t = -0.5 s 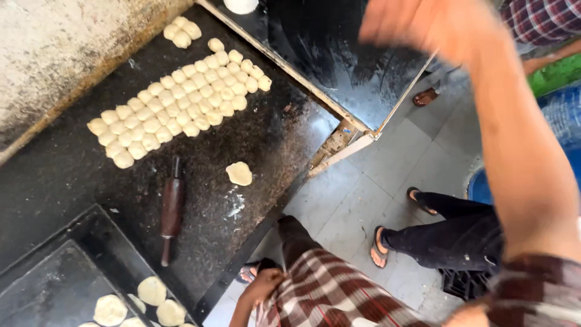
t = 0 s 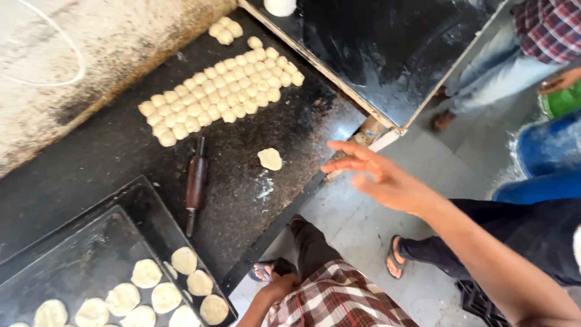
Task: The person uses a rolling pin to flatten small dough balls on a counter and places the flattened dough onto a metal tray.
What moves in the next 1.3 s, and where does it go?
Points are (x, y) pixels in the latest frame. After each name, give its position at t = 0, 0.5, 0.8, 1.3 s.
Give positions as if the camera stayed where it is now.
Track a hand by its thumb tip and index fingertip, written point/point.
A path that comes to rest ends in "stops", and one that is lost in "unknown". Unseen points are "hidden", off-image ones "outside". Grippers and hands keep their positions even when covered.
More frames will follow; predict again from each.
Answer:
left hand: (300, 284)/(300, 282) (313, 288)/(313, 286) (309, 285)/(313, 283) (323, 267)/(319, 262)
right hand: (353, 198)/(325, 180) (320, 232)/(313, 212) (328, 235)/(321, 211) (347, 238)/(334, 214)

